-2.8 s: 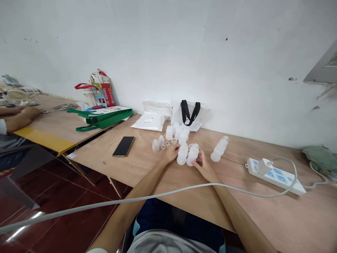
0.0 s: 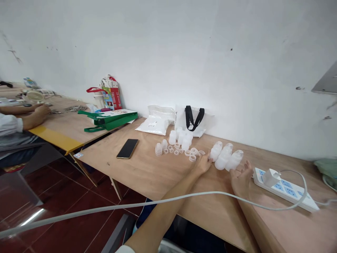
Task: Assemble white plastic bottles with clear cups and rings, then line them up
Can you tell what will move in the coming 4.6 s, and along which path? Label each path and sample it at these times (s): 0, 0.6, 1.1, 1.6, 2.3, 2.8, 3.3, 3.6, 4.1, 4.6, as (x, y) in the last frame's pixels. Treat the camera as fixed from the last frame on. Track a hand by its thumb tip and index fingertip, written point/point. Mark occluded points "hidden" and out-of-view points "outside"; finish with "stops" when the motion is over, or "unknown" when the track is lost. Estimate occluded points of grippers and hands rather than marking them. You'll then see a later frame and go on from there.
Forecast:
left hand: (213, 161)/(211, 151) (191, 151)/(193, 144) (187, 149)/(187, 143) (186, 153)/(189, 153) (180, 154)/(182, 154) (183, 156)/(186, 156) (182, 154)/(181, 153) (184, 156)/(183, 156) (182, 156)/(180, 153) (181, 156)/(181, 154)
right hand: (232, 168)/(246, 160) (210, 173)/(202, 166) (192, 161)/(191, 151) (193, 161)/(190, 152) (189, 162)/(187, 154) (187, 163)/(190, 163) (189, 160)/(192, 163) stops

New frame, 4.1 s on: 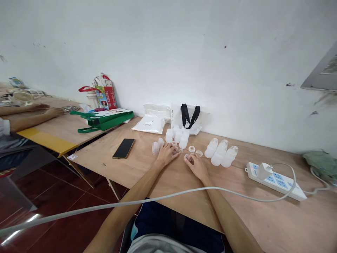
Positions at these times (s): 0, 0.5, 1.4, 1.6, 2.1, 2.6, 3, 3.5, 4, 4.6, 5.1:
translucent screw ring: (187, 158) (188, 158) (190, 158) (190, 158) (187, 162) (176, 168) (174, 169) stops
translucent screw ring: hidden hidden hidden hidden (188, 156) (175, 161) stops
small clear nipple: hidden hidden (177, 162) (175, 161) (172, 163) (163, 165) (161, 165) (160, 165) stops
small clear nipple: hidden hidden (180, 161) (178, 160) (175, 161) (166, 161) (165, 161) stops
left hand: (180, 153)/(177, 151) (178, 154)/(178, 152) (182, 164)/(182, 163) (180, 163)/(180, 161) (178, 164)/(176, 163) (169, 163)/(169, 165) (169, 162)/(164, 155) (169, 161)/(166, 156) (159, 148)/(149, 137) (161, 149)/(157, 148) (160, 144)/(154, 140)
right hand: (186, 159)/(189, 162) (186, 159)/(189, 162) (187, 157)/(191, 162) (187, 157)/(189, 161) (183, 162)/(185, 166) (173, 173)/(174, 171) (172, 174)/(171, 172) (172, 173)/(170, 171) (172, 173)/(169, 169) (173, 171)/(170, 167) (177, 163)/(174, 161)

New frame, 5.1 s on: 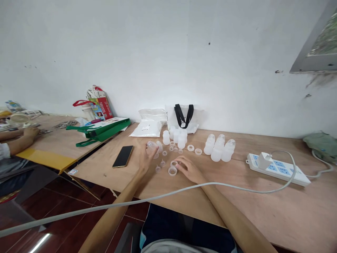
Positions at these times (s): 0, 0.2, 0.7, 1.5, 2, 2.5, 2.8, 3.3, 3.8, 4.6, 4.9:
clear dome cup: (152, 147) (178, 154) (195, 158) (196, 172) stops
clear dome cup: hidden hidden (198, 153) (195, 162) stops
white plastic bottle body: (182, 141) (182, 141) (182, 141) hidden hidden (185, 139) (185, 139) (189, 140) (185, 158) (183, 171) (186, 172)
white plastic bottle body: hidden hidden hidden hidden hidden (189, 136) (188, 137) (193, 130) (190, 149) (186, 158) (186, 158)
left hand: (158, 147)/(152, 144) (183, 159)/(179, 151) (199, 162)/(198, 154) (192, 147)/(192, 143) (187, 138)/(186, 130) (188, 139)/(186, 135) (188, 139)/(187, 138) (191, 134)/(187, 135) (194, 154)/(184, 153) (191, 165)/(185, 163) (190, 165)/(184, 162)
right hand: (177, 164)/(173, 162) (193, 151)/(189, 150) (204, 151)/(200, 148) (207, 150)/(202, 149) (204, 151)/(198, 149) (202, 151)/(196, 150) (200, 151)/(194, 151) (199, 151)/(194, 153) (202, 150)/(197, 152) (198, 151)/(193, 152) (198, 151)/(193, 152)

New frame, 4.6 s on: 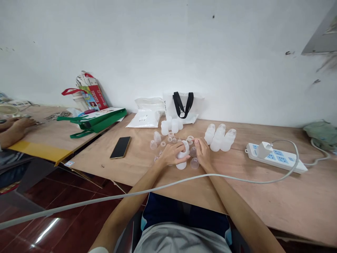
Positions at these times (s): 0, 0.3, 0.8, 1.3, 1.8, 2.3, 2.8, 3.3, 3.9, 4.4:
translucent screw ring: (170, 161) (170, 161) (170, 161) (170, 161) (170, 161) (170, 161) (170, 161) (170, 161) (169, 161) (171, 147)
left hand: (189, 156)/(183, 154) (188, 156)/(182, 153) (190, 162)/(185, 154) (184, 156)/(182, 148) (160, 143)/(164, 146) (160, 157)/(156, 156) (164, 160)/(161, 155) (165, 158)/(163, 156) (170, 164)/(169, 163) (175, 143)/(175, 146)
right hand: (197, 141)/(191, 143) (197, 141)/(191, 142) (195, 145)/(191, 145) (193, 156)/(191, 155) (199, 152)/(194, 155) (198, 151)/(193, 154) (198, 151)/(193, 154) (193, 153)/(192, 154) (193, 152)/(192, 151) (196, 149)/(195, 142)

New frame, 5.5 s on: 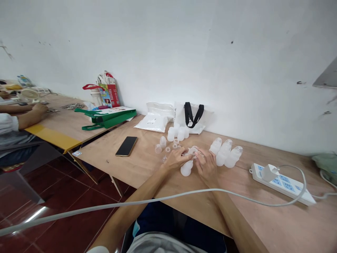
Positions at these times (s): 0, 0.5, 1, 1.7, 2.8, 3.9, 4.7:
translucent screw ring: (190, 152) (180, 149) (183, 150) (201, 153) (205, 163) (205, 166) (203, 162)
clear dome cup: (195, 153) (203, 156) (204, 158) hidden hidden hidden hidden
left hand: (191, 158)/(189, 159) (184, 149)/(184, 146) (186, 149)/(184, 147) (199, 156)/(205, 157) (208, 165)/(207, 161) (210, 171)/(207, 163) (206, 164)/(202, 159)
right hand: (197, 159)/(192, 153) (202, 158)/(201, 155) (201, 159)/(200, 158) (204, 160)/(200, 154) (208, 162)/(209, 156) (205, 165)/(206, 162) (205, 161)/(208, 159)

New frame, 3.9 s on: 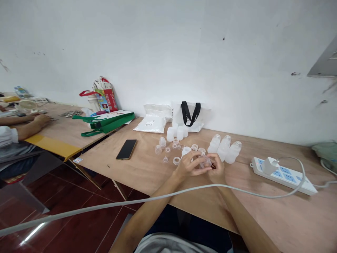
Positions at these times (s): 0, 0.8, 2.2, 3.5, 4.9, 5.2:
translucent screw ring: (205, 163) (203, 160) (198, 150) (176, 146) (183, 147) (186, 144)
small clear nipple: (208, 162) (205, 158) (201, 149) (175, 144) hidden hidden
clear dome cup: hidden hidden (203, 160) (205, 153) (196, 148) (196, 149)
left hand: (210, 168)/(206, 160) (206, 162)/(201, 157) (201, 155)/(200, 151) (177, 141)/(180, 140) (186, 144)/(186, 149) (191, 143)/(190, 147)
right hand: (205, 162)/(206, 159) (205, 159)/(207, 157) (203, 159)/(205, 150) (209, 151)/(208, 148) (198, 146)/(198, 146) (197, 146)/(198, 147)

